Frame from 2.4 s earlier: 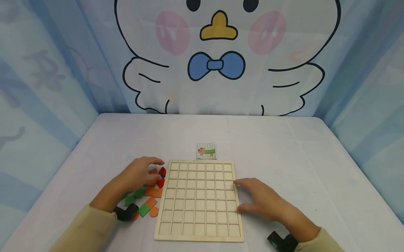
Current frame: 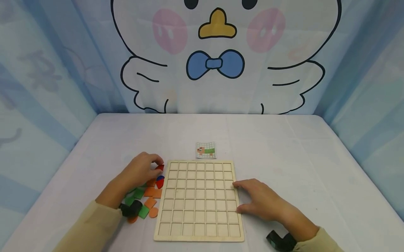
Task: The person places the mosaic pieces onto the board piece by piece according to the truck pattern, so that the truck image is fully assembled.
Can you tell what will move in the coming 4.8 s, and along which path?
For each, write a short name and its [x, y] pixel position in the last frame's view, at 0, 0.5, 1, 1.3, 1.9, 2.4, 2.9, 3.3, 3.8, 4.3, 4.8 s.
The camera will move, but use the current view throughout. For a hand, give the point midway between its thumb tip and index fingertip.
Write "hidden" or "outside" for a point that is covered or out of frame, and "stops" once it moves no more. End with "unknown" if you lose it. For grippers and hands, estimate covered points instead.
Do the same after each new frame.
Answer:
red quarter-circle mosaic piece: [160, 167] [165, 171] [169, 175] [171, 178] [175, 181] [178, 182] [179, 183] stops
left hand: [164, 169] [168, 173] [172, 176] [175, 178] [179, 182] [182, 182] [183, 182] [184, 183] [184, 183] [184, 184] [181, 177]

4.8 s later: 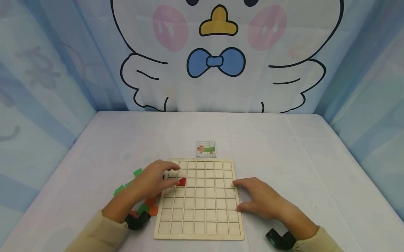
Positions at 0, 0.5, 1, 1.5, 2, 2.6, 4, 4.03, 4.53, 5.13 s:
left hand: [181, 175] [169, 172] [155, 173] [154, 177] [162, 183] [163, 182] [164, 175] [164, 175] [165, 175] [163, 178]

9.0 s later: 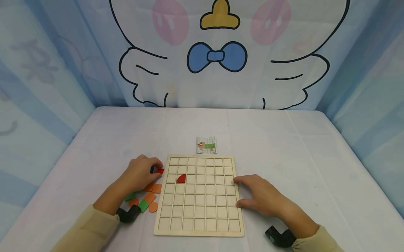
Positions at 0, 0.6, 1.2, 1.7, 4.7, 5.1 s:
red quarter-circle mosaic piece: [160, 172] [159, 171] [163, 178] [167, 183] [170, 189] [170, 189]
left hand: [164, 171] [163, 171] [166, 179] [170, 183] [164, 179] [158, 176]

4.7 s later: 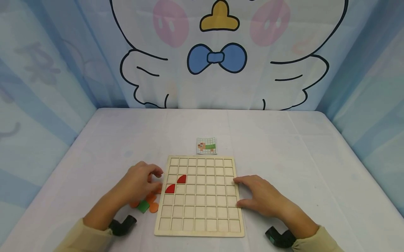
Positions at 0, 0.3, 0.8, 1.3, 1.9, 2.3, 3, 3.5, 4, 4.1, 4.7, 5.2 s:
blue semicircle mosaic piece: hidden hidden [152, 170] [152, 170] [152, 170] [152, 170] [152, 170] [153, 168] [154, 168] [154, 168] [160, 169] [169, 177]
left hand: [164, 179] [158, 176] [151, 175] [144, 179] [143, 181] [149, 176] [154, 168] [156, 168] [158, 168] [158, 168] [164, 169] [172, 177]

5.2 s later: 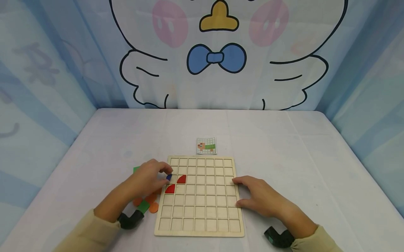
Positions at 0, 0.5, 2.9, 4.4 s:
blue semicircle mosaic piece: [169, 177] [175, 183] [180, 189] [181, 189]
left hand: [172, 177] [178, 183] [184, 189] [163, 171]

